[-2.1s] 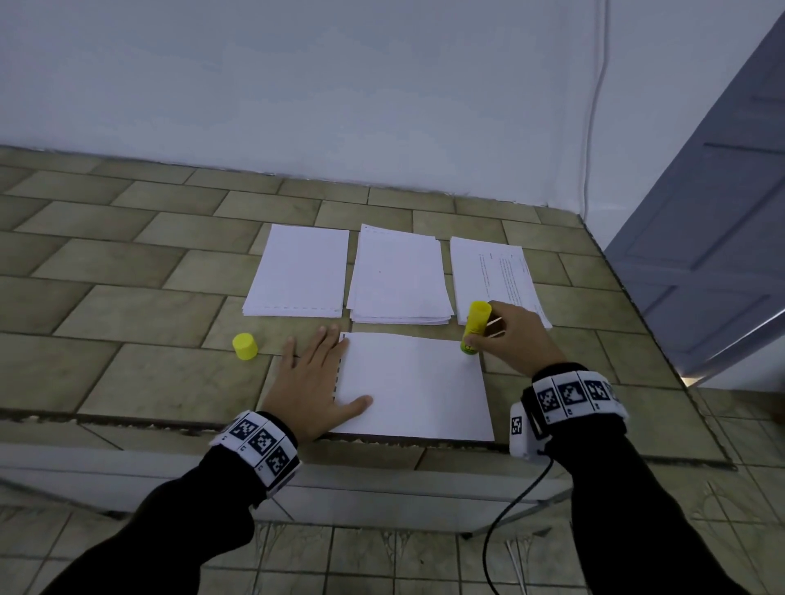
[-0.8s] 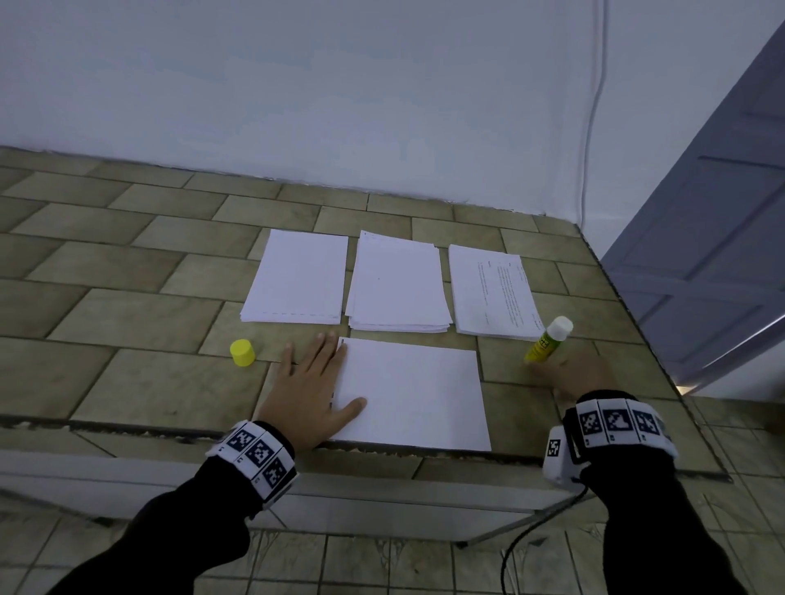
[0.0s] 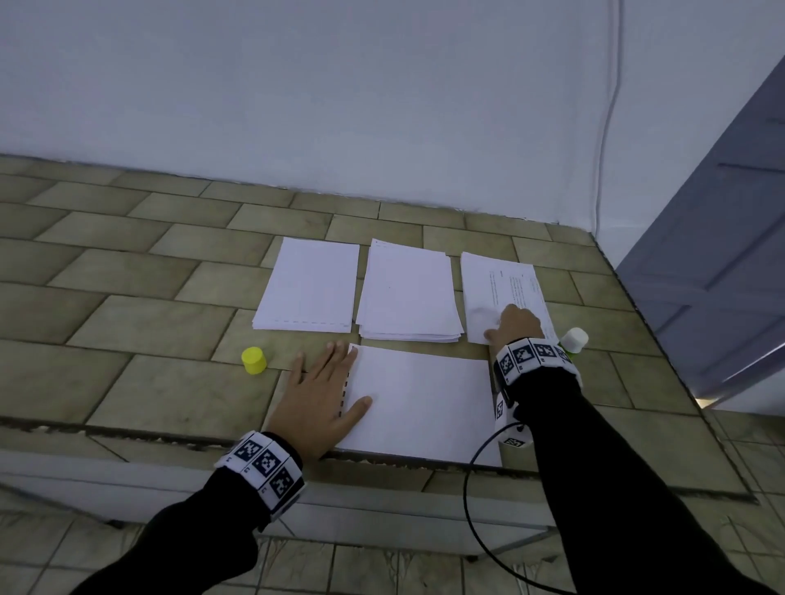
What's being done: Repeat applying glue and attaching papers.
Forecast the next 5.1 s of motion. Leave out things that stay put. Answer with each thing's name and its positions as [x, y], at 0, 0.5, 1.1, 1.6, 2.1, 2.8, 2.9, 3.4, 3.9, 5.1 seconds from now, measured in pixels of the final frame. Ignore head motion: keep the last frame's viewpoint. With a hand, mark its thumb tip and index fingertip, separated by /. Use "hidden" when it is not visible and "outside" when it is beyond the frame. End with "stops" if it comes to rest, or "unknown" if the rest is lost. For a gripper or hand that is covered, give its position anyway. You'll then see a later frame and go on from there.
sheet with printed paragraphs: [507, 297] [428, 299] [420, 371] [417, 396] [418, 399] stops
left hand: [368, 395]/[354, 343] [330, 352]/[335, 332] [350, 370]/[353, 328] [354, 391]/[362, 380] [359, 404]/[364, 386] [359, 406]/[362, 386] [359, 406]/[362, 386] [370, 390]/[366, 354] [371, 393]/[363, 367] [369, 391]/[356, 366]
right hand: [487, 330]/[504, 324] [460, 336]/[460, 312] [481, 393]/[477, 372] [479, 420]/[479, 384] [483, 424]/[479, 386] [483, 427]/[475, 394] [484, 425]/[475, 392] [444, 408]/[453, 383] [398, 390]/[411, 352] [415, 391]/[433, 353]

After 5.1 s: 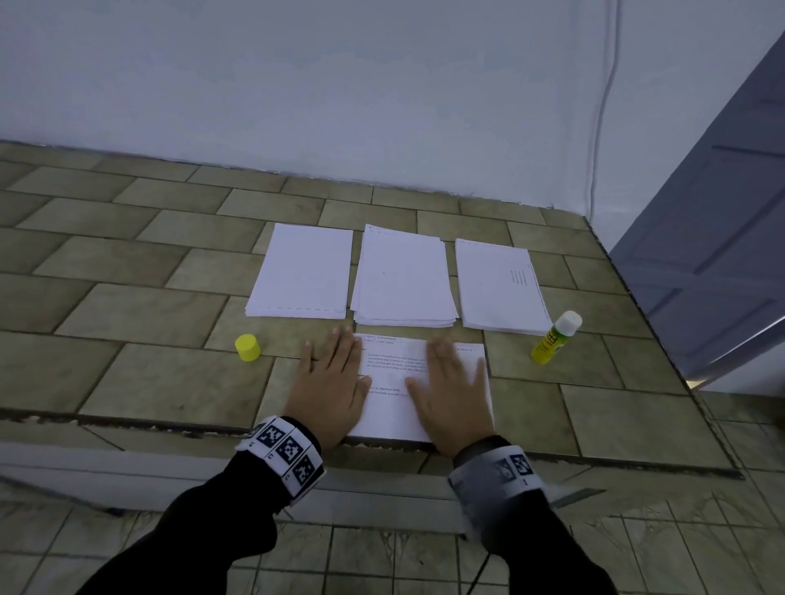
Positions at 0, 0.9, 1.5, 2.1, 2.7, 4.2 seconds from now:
yellow glue stick: [556, 337] [556, 337] [556, 337] [556, 337] [556, 337] [538, 338]
sheet with printed paragraphs: [411, 388] [411, 388] [431, 298] [403, 275] stops
blank punched sheet: [302, 270] [302, 270] [302, 270] [302, 270] [302, 270] [394, 251]
left hand: [365, 378]/[352, 353] [382, 382]/[356, 334] [388, 385]/[363, 334] [387, 385]/[365, 335] [374, 368]/[367, 338] [381, 303]/[372, 284]
right hand: [411, 377]/[429, 340] [455, 362]/[457, 330] [504, 276]/[498, 278] [445, 296]/[452, 287] [459, 276]/[465, 267] [531, 350]/[541, 333]

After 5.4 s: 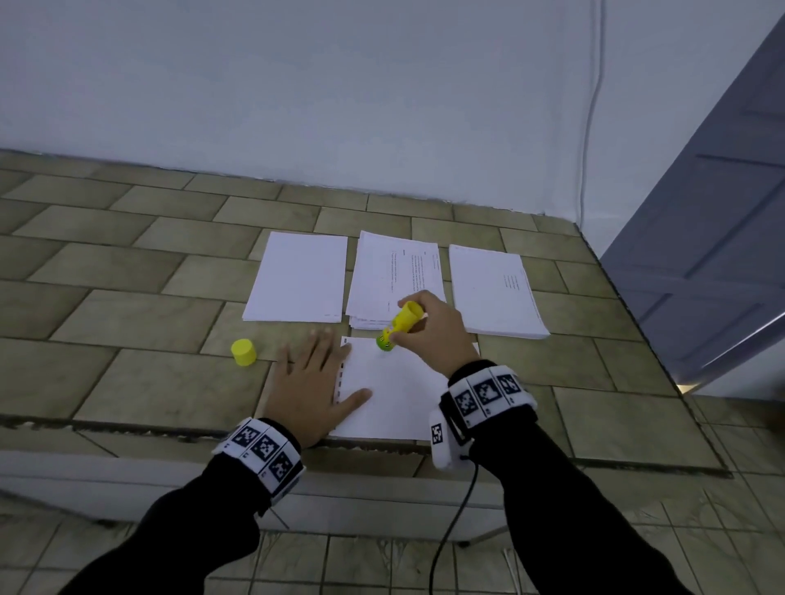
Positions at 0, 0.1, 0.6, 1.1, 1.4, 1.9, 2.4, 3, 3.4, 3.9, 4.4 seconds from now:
yellow glue stick: [400, 325] [382, 323] [388, 322] [474, 328] [382, 347] [424, 351] [442, 363] [406, 393] [500, 398] [372, 389] [368, 336]
left hand: [369, 386]/[347, 341] [368, 387]/[347, 341] [368, 387]/[346, 340] [369, 389]/[345, 339] [374, 398]/[346, 338] [372, 399]/[346, 339] [347, 376]/[346, 341] stops
right hand: [393, 335]/[400, 308] [378, 334]/[379, 307] [386, 328]/[386, 303] [465, 336]/[474, 314] [365, 355]/[380, 348] [416, 362]/[429, 359] [426, 374]/[431, 365] [391, 404]/[395, 393] [489, 408]/[487, 397] [365, 401]/[369, 381] [366, 347]/[368, 331]

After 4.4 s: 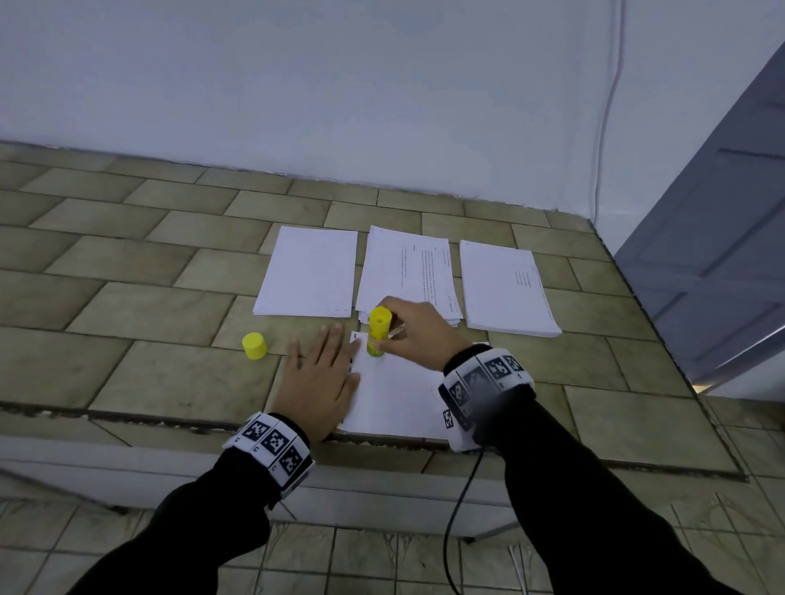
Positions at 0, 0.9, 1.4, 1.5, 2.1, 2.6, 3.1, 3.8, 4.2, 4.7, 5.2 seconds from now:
yellow glue stick: [378, 331] [432, 361] [456, 343] [480, 371] [494, 342] [506, 355] [561, 334] stops
sheet with short printed list: [508, 287] [508, 287] [508, 287] [508, 287] [508, 287] [508, 287] [508, 287] [508, 287] [504, 279] [459, 245] [401, 335]
left hand: [355, 370]/[353, 340] [384, 394]/[357, 334] [382, 394]/[355, 334] [382, 394]/[356, 333] [384, 394]/[356, 335] [382, 394]/[354, 333] [379, 391]/[354, 333] [369, 380]/[349, 330] [366, 379]/[349, 332] [361, 366]/[347, 323] [309, 308]/[327, 304]
right hand: [376, 342]/[378, 326] [419, 380]/[415, 361] [447, 355]/[452, 345] [469, 383]/[468, 365] [482, 354]/[483, 343] [511, 363]/[512, 345] [547, 344]/[568, 333] [480, 306]/[489, 298] [474, 315]/[499, 308] [479, 283]/[493, 273] [440, 361]/[441, 333]

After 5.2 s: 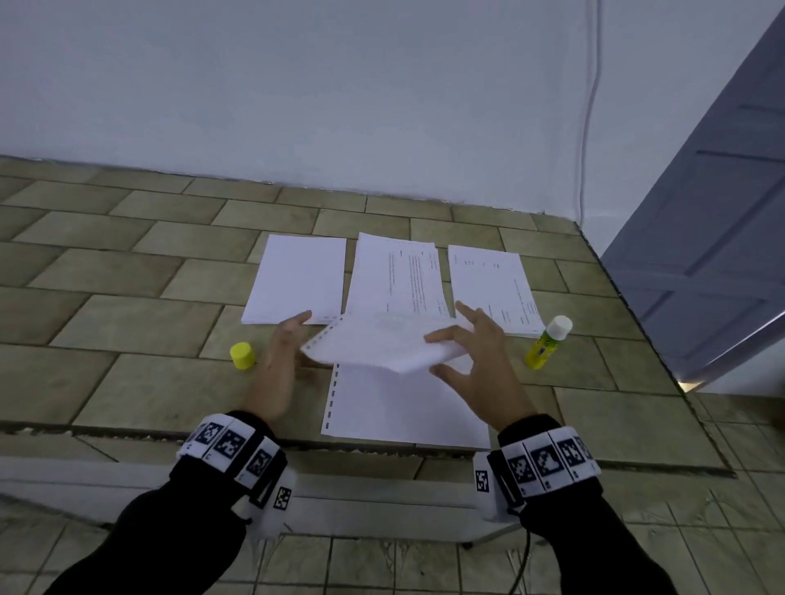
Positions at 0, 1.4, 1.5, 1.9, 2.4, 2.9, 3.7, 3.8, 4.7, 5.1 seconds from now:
sheet with short printed list: [386, 342] [407, 389] stops
left hand: [296, 317]/[314, 313] [346, 386]/[354, 360] [346, 387]/[353, 358] [344, 391]/[350, 362] [344, 392]/[350, 363] [344, 393]/[350, 363] [366, 375]/[356, 349] [364, 375]/[356, 347] [357, 350]/[369, 332] [383, 376]/[376, 343]
right hand: [429, 367]/[429, 338] [468, 413]/[466, 387] [467, 414]/[466, 387] [468, 421]/[467, 387] [467, 425]/[468, 387] [469, 428]/[469, 388] [464, 409]/[463, 381] [427, 385]/[435, 357] [443, 382]/[461, 347] [445, 382]/[461, 347]

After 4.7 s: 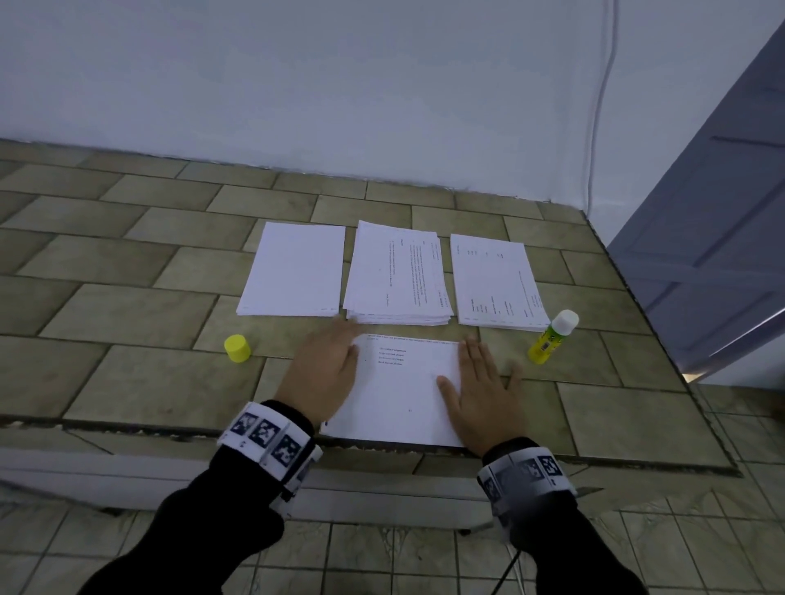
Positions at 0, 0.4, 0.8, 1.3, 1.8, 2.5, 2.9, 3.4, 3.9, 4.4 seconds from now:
sheet with short printed list: [404, 389] [404, 389] [404, 389] [404, 389] [404, 389] [404, 389] [406, 389] [438, 402] [420, 277] [396, 274]
left hand: [355, 344]/[368, 325] [382, 371]/[375, 335] [362, 369]/[353, 346] [360, 369]/[354, 339] [354, 364]/[343, 346] [337, 362]/[336, 331] [324, 353]/[330, 330] [320, 356]/[330, 335] [325, 366]/[335, 347] [327, 369]/[336, 353]
right hand: [444, 377]/[463, 340] [446, 377]/[463, 340] [420, 390]/[434, 359] [451, 374]/[463, 337] [370, 378]/[384, 339] [446, 373]/[467, 340] [444, 383]/[471, 349] [506, 367]/[501, 367] [470, 288]/[459, 280] [434, 298]/[441, 287]

